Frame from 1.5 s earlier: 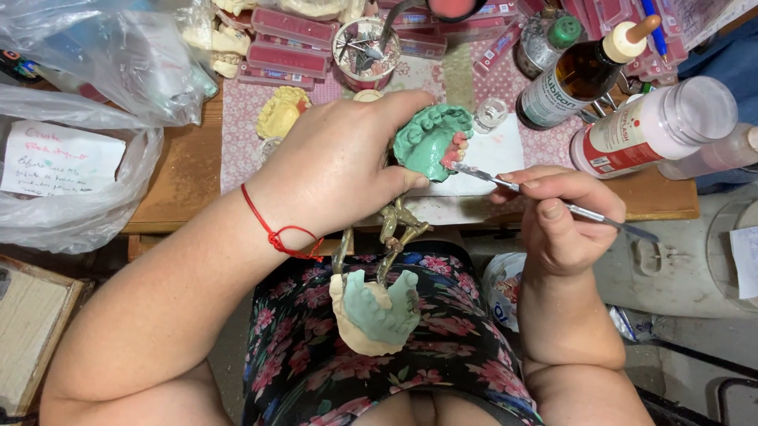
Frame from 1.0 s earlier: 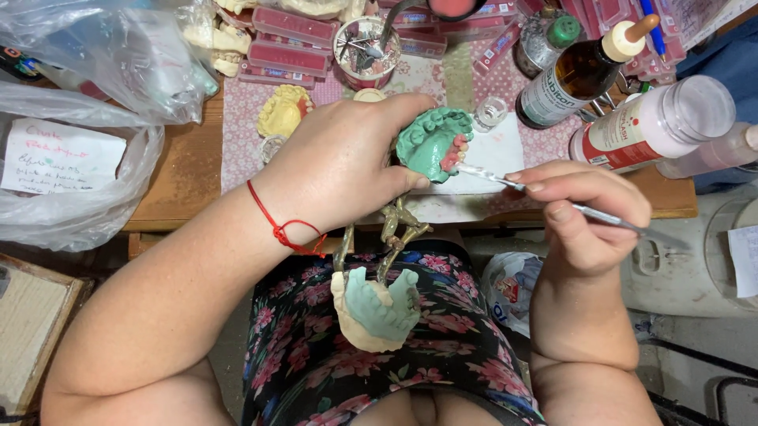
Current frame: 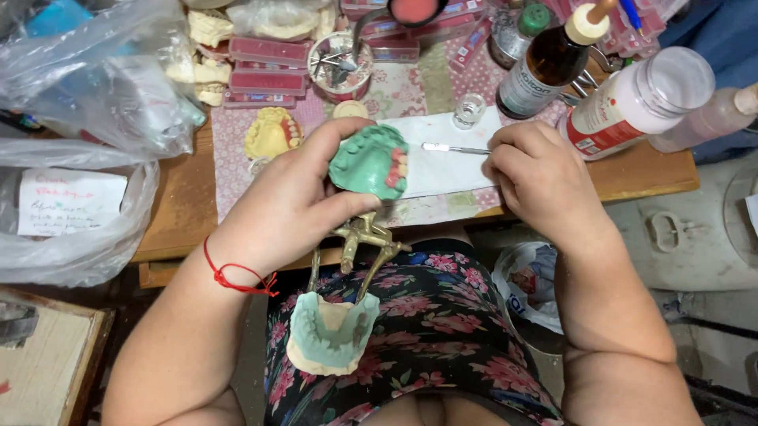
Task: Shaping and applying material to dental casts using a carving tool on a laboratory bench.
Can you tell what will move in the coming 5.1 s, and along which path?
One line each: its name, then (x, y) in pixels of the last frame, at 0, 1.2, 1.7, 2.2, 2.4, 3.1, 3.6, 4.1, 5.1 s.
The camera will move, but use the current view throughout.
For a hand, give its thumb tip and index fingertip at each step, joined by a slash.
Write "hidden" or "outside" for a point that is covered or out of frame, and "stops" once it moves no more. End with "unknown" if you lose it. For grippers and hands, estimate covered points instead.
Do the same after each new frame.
brass articulator with green dental casts: (358, 234) (334, 273) (317, 189) (318, 177) (322, 178) (320, 174) stops
left hand: (376, 204)/(368, 131) (285, 211)/(372, 209) (329, 199)/(306, 136) (337, 184)/(316, 135) (343, 182)/(320, 135) (334, 182)/(317, 134) stops
right hand: (494, 157)/(493, 164) (406, 309)/(379, 201) (485, 139)/(488, 110) (505, 118)/(513, 114) (454, 180)/(485, 199) (442, 180)/(462, 191) (439, 181)/(463, 193) (434, 187)/(464, 199) (430, 185)/(453, 187)

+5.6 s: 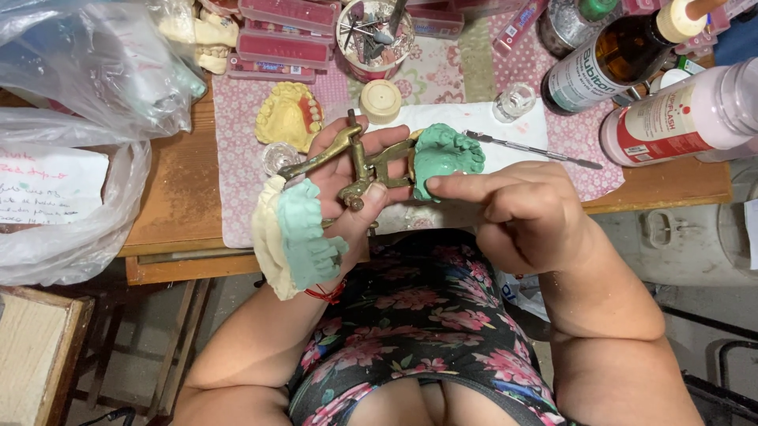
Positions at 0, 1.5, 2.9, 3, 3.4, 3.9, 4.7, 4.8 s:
metal carving spatula: (533, 149) (541, 151) (634, 149) (596, 209) (557, 234) (576, 248) (556, 252) (560, 252)
left hand: (380, 188)/(358, 124) (380, 194)/(350, 128) (374, 186)/(348, 124) (370, 185)/(339, 125) stops
right hand: (479, 213)/(506, 225) (585, 160)/(599, 147) (587, 121)/(582, 111) (575, 182)/(567, 194) (513, 210)/(505, 203) (529, 221)/(517, 213) (518, 231)/(506, 221) (517, 226)/(506, 217)

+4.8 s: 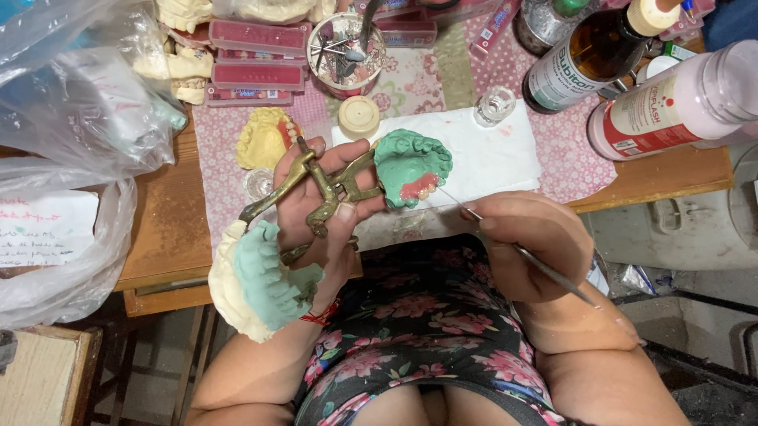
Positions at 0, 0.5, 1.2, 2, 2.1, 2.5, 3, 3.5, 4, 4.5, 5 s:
brass articulator with green dental casts: (329, 193) (329, 195) (330, 193) (334, 194) (335, 195) (334, 195) (332, 213) stops
metal carving spatula: (539, 264) (520, 158) (507, 198) (470, 207) (473, 205) (569, 217) (496, 284) (473, 285) (470, 281) (474, 281) (462, 258)
left hand: (349, 210)/(310, 151) (345, 207)/(314, 147) (347, 206)/(316, 145) (352, 204)/(318, 147) (353, 201)/(320, 147) (352, 204)/(318, 147) (351, 218)/(310, 167) stops
right hand: (493, 241)/(482, 231) (500, 126)/(510, 115) (483, 235)/(495, 217) (447, 234)/(454, 218) (446, 232)/(457, 218) (544, 226)/(494, 163) (453, 270)/(440, 235) (436, 271)/(429, 235) (437, 272)/(429, 240) (438, 263)/(427, 232) (446, 262)/(426, 235)

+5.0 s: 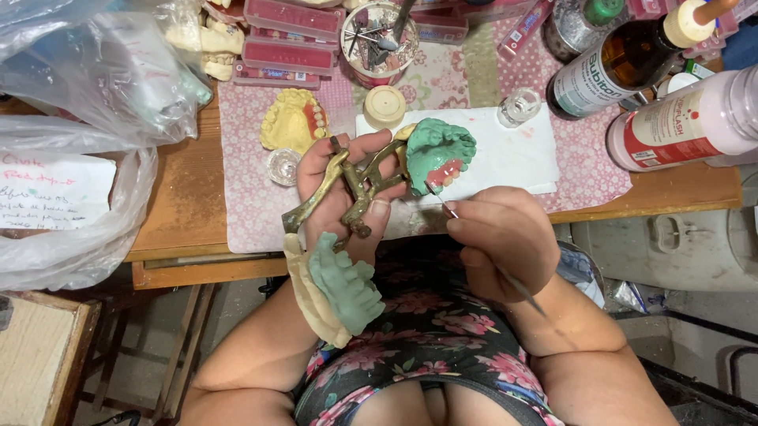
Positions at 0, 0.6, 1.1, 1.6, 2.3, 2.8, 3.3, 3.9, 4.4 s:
brass articulator with green dental casts: (360, 196) (363, 195) (364, 233) (367, 237) (370, 240) (368, 238) (372, 238) (369, 236) (379, 223)
metal carving spatula: (488, 253) (587, 231) (573, 263) (564, 241) (568, 239) (563, 226) (535, 208) (576, 207) (619, 143)
left hand: (380, 202)/(343, 147) (380, 214)/(343, 134) (312, 259)/(387, 191) (317, 266)/(392, 197) (320, 275)/(400, 203) (322, 278)/(393, 207) (333, 276)/(412, 207) (328, 268)/(399, 210) (346, 259)/(400, 202)
right hand: (472, 255)/(452, 229) (605, 237)/(579, 226) (563, 277)/(546, 268) (560, 253)/(544, 242) (572, 250)/(549, 239) (577, 233)/(544, 217) (556, 208)/(525, 204) (599, 213)/(571, 199) (585, 116)/(569, 124)

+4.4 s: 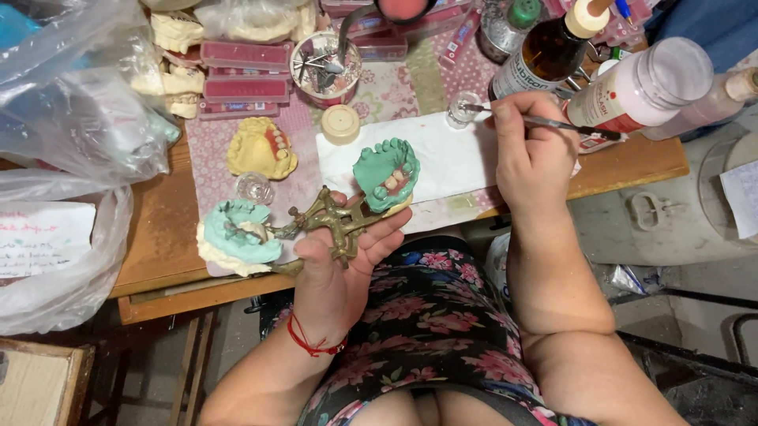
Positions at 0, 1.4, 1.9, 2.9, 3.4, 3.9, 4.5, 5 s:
brass articulator with green dental casts: (334, 220) (336, 222) (337, 223) (323, 254) (322, 249) (327, 245) (331, 249) (330, 251)
metal carving spatula: (542, 122) (503, 200) (498, 183) (532, 257) (531, 228) (549, 204) (543, 210) (552, 214)
left hand: (302, 253)/(356, 200) (307, 250)/(354, 202) (310, 253)/(370, 195) (372, 269)/(311, 237) (370, 267)/(327, 212) (378, 264)/(340, 207) (379, 262)/(354, 194) (378, 268)/(358, 196)
right hand: (508, 101)/(499, 111) (497, 203)/(475, 194) (500, 179)/(475, 181) (503, 246)/(485, 236) (505, 229)/(488, 216) (497, 213)/(477, 201) (488, 219)/(469, 210) (493, 224)/(474, 214)

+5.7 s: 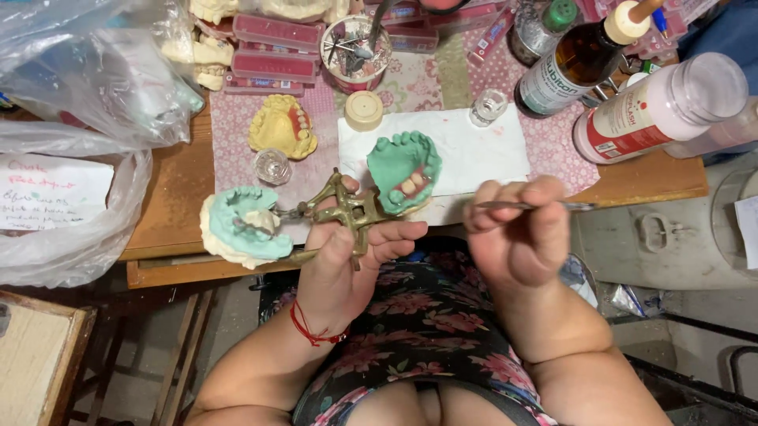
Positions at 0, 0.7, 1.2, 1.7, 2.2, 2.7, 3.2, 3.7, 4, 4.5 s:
metal carving spatula: (535, 206) (475, 194) (482, 194) (583, 127) (509, 184) (493, 199) (494, 199) (496, 207) (486, 215) (496, 231)
left hand: (343, 230)/(387, 231) (338, 252)/(365, 188) (340, 245)/(385, 214) (330, 247)/(359, 188) (323, 239)/(386, 200) (324, 234)/(398, 217) (326, 230)/(387, 224) (326, 234)/(389, 223) (328, 239)/(380, 179) (325, 241)/(384, 189)
right hand: (553, 210)/(530, 200) (488, 195)/(472, 183) (496, 197)/(483, 181) (542, 103)/(530, 108) (507, 189)/(494, 179) (482, 198)/(470, 188) (482, 199)/(470, 187) (477, 208)/(473, 194) (466, 215)/(464, 204) (465, 224)/(463, 208)

